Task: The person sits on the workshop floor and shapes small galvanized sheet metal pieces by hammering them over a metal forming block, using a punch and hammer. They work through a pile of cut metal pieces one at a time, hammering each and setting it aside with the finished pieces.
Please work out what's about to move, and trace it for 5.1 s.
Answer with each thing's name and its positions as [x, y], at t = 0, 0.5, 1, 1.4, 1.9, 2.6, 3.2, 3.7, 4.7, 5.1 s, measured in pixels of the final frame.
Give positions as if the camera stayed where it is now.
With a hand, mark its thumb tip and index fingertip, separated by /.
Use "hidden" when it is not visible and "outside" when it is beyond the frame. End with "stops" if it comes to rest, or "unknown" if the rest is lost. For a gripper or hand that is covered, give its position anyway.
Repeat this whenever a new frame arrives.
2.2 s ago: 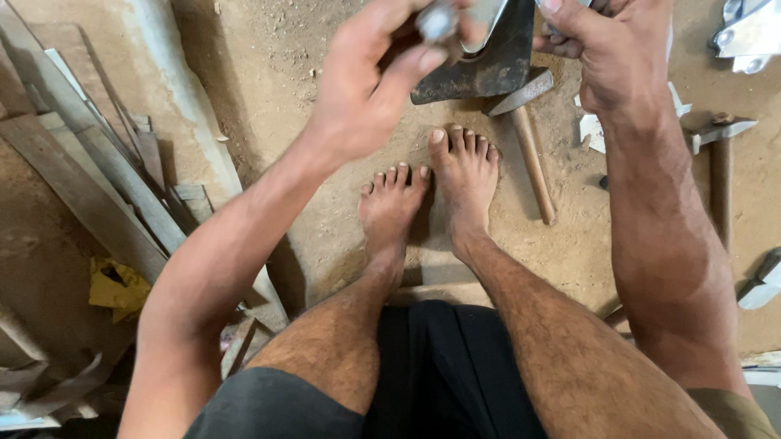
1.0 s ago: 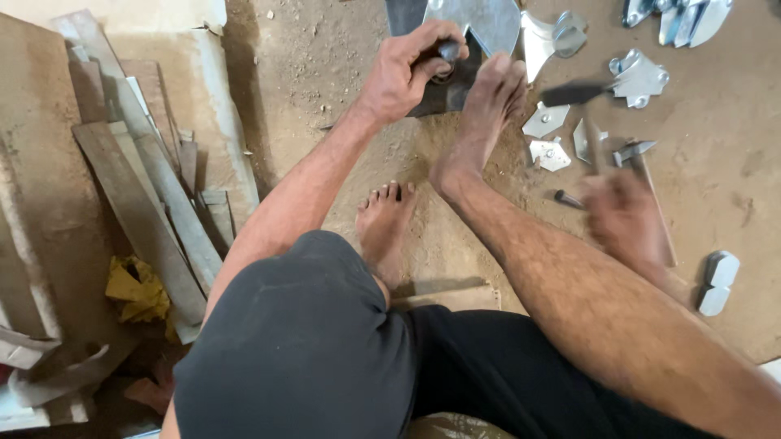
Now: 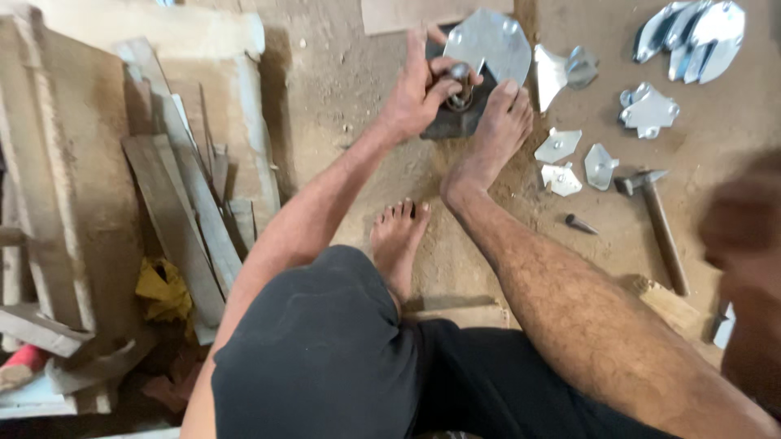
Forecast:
short cylindrical steel punch: [459, 76] [463, 88] [463, 85] [461, 73] [463, 81] [460, 78] [446, 62] [450, 63] [432, 54] [385, 204]
hammer with light wooden handle: [642, 142] [746, 196] [739, 239] [751, 239] [755, 215] [603, 119] [508, 126] [509, 122] [560, 223] [518, 245]
left hand: [455, 80]/[445, 44] [452, 86]/[449, 52] [452, 86]/[451, 52] [454, 79]/[445, 41] [454, 81]/[448, 46] [454, 81]/[445, 43] [445, 66]/[422, 33] [449, 59]/[429, 27] [442, 66]/[437, 39] [399, 212]/[393, 199]
right hand: [636, 206]/[625, 190] [624, 187]/[617, 192] [709, 199]/[721, 199] [645, 190]/[644, 180] [579, 181]/[573, 179] [587, 168]/[575, 182] [529, 172]/[538, 178] [523, 174]/[532, 180] [486, 144]/[502, 120] [539, 124]/[549, 104]

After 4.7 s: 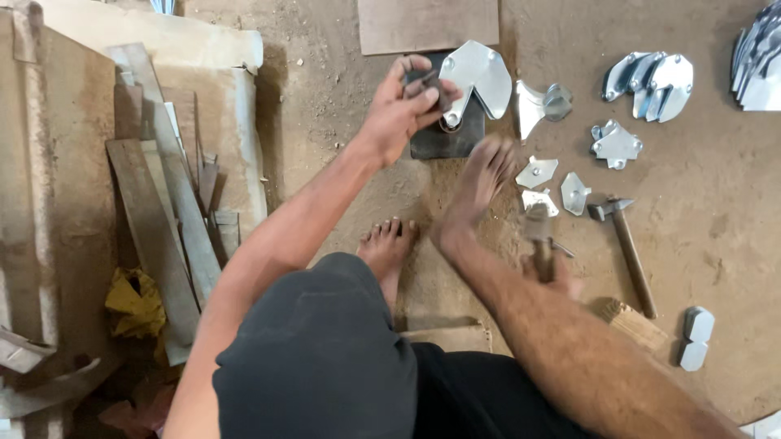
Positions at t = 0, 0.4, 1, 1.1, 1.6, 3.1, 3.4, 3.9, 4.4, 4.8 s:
large notched metal plate: [476, 76] [476, 76] [475, 86] [496, 79] [679, 92] [703, 100] stops
short cylindrical steel punch: [423, 83] [372, 223] [374, 217] [372, 218] [360, 228] [370, 192] [385, 183] stops
hammer with light wooden handle: [541, 246] [507, 258] stops
hammer with dark wooden handle: [627, 250] [627, 250] [627, 250] [627, 250] [627, 250] [627, 250] [632, 256] [672, 274] stops
left hand: [434, 94]/[429, 70] [386, 232]/[380, 219] [387, 225]/[380, 212] [386, 226]/[379, 213] [374, 235]/[367, 219] [369, 227]/[369, 202] [395, 214]/[393, 199] [388, 236]/[388, 218] [390, 233]/[392, 214] [396, 251]/[399, 229]
right hand: [472, 169]/[487, 147] [521, 153]/[529, 136] [497, 115]/[492, 111] [516, 119]/[507, 113] [671, 117]/[660, 123] [556, 228]/[565, 220] [614, 229]/[634, 221] [549, 239]/[559, 229] [449, 199]/[452, 179] [429, 187]/[430, 171]

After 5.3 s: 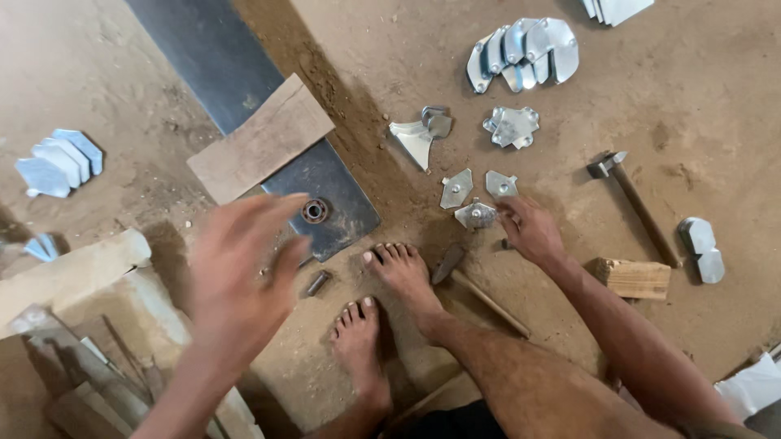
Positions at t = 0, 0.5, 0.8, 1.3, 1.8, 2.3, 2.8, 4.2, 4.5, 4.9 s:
hammer with light wooden handle: [476, 290] [476, 290] [476, 290] [476, 290] [476, 290] [476, 290] [476, 290] [454, 221] [448, 217] [397, 216]
round metal bearing ring: [315, 211] [275, 254] [263, 267] [247, 286] stops
tapered steel punch: [508, 244] [508, 244] [508, 244] [508, 244] [508, 244] [506, 246] [505, 248] [347, 209] [348, 208] [344, 214]
small tabbed metal plate: [456, 188] [454, 198] [458, 201] [375, 182] [329, 209] [328, 211] [315, 224] stops
left hand: [317, 259]/[309, 215] [291, 260]/[288, 241] [269, 289]/[262, 271] [358, 249]/[338, 206] [348, 250]/[313, 216] [351, 226]/[335, 199] [293, 264]/[291, 264] [352, 212]/[347, 195] stops
right hand: [504, 221]/[502, 205] [470, 193]/[454, 181] [473, 196]/[468, 183] [402, 191]/[419, 161] [353, 212]/[358, 186] [497, 225]/[501, 216] [394, 280]/[390, 270] [475, 244]/[477, 222] [477, 244]/[478, 222] [434, 238]/[430, 210]

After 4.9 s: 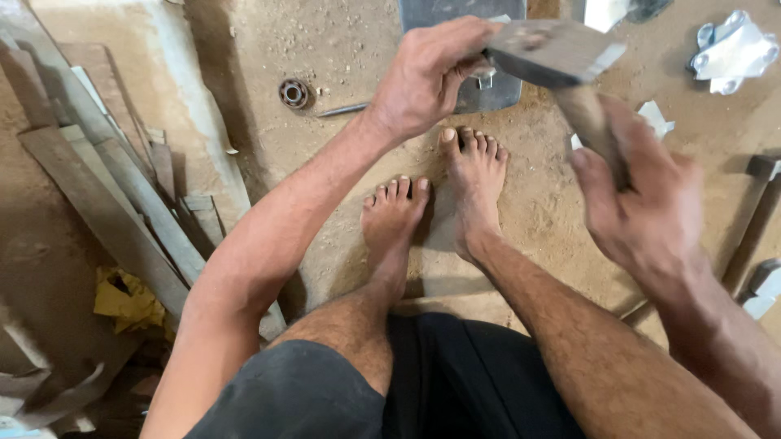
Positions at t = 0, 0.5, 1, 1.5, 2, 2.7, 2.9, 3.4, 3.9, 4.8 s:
hammer with light wooden handle: [583, 104] [761, 250] [651, 141] [580, 112] [643, 166] [766, 272] [570, 121] [514, 193] [509, 189] [509, 189]
tapered steel punch: [487, 59] [502, 47] [488, 17] [490, 52] [503, 54] [501, 52] [490, 37] outside [514, 32] [300, 49]
small tabbed metal plate: [486, 68] [486, 68] [486, 68] [486, 68] [486, 68] [486, 68] [486, 68] [486, 68] [515, 69] [324, 72]
left hand: [476, 58]/[506, 31] [470, 57]/[504, 27] [478, 40]/[498, 15] [474, 51]/[508, 31] [475, 61]/[505, 35] [471, 61]/[503, 30] [473, 65]/[503, 41] [462, 52]/[454, 4] [461, 84]/[468, 41] [319, 85]/[295, 56]
right hand: [592, 158]/[610, 117] [649, 207]/[649, 194] [636, 197]/[654, 158] [589, 165]/[609, 118] [617, 184]/[633, 143] [671, 222]/[686, 229] [596, 186]/[604, 180] [508, 219]/[521, 198] [606, 167]/[625, 142] [609, 171]/[603, 154]

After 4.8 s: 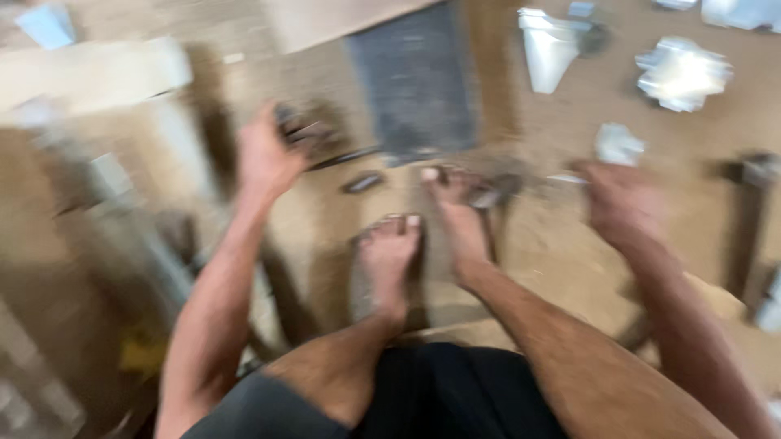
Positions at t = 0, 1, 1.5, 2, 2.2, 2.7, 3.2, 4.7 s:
hammer with light wooden handle: [495, 213] [495, 213] [497, 215] [565, 205] [609, 202] [560, 168] [625, 202] [523, 159]
tapered steel punch: [286, 118] [367, 146] [436, 94] [451, 111] [451, 114] [421, 76] [448, 112] [441, 113]
small tabbed metal plate: [312, 132] [285, 96] stops
small tabbed metal plate: [569, 178] [399, 108] [422, 109] stops
left hand: [310, 142]/[287, 120] [392, 136]/[379, 142] [432, 109]/[439, 83] [437, 116]/[452, 94] [430, 116]/[449, 93] [425, 96]/[433, 73] [423, 116]/[447, 95] [425, 116]/[447, 100]
right hand: [592, 188]/[584, 172] [433, 107]/[472, 68] [498, 233]/[515, 219] [569, 237]/[577, 215] [570, 210]/[582, 178] [575, 209]/[586, 167] [554, 202]/[560, 169] [542, 201]/[548, 171]

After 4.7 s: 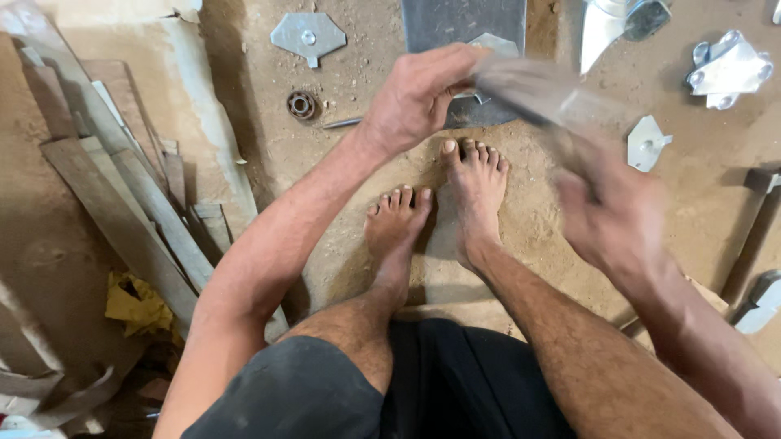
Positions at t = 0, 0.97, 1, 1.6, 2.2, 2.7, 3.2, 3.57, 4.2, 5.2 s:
hammer with light wooden handle: [564, 137] [517, 203] [517, 203] [517, 203] [517, 203] [517, 203] [555, 193] [592, 124] [670, 97] [608, 106]
tapered steel punch: [483, 76] [385, 24] [384, 26] outside [407, 32] outside [471, 40] [476, 49] [454, 11] [471, 43]
small tabbed metal plate: [491, 51] [458, 73] [452, 74] [294, 26] [283, 27] stops
small tabbed metal plate: [647, 143] [644, 146] [642, 145] [629, 150] [465, 62] [461, 54] stops
left hand: [463, 78]/[493, 62] [442, 73]/[383, 16] [436, 77]/[385, 28] [272, 17]/outside [451, 53]/[430, 33] outside [461, 53]/[478, 21] [460, 58]/[485, 30] [455, 31]/[469, 0] [453, 54]/[477, 23]
right hand: [573, 185]/[584, 154] [664, 139]/[701, 112] [660, 140]/[696, 115] [622, 146]/[642, 136] [466, 105]/[465, 90] [507, 153]/[519, 121] [557, 232]/[563, 225] [604, 187]/[609, 185] [648, 190]/[637, 207] [522, 168]/[523, 157]

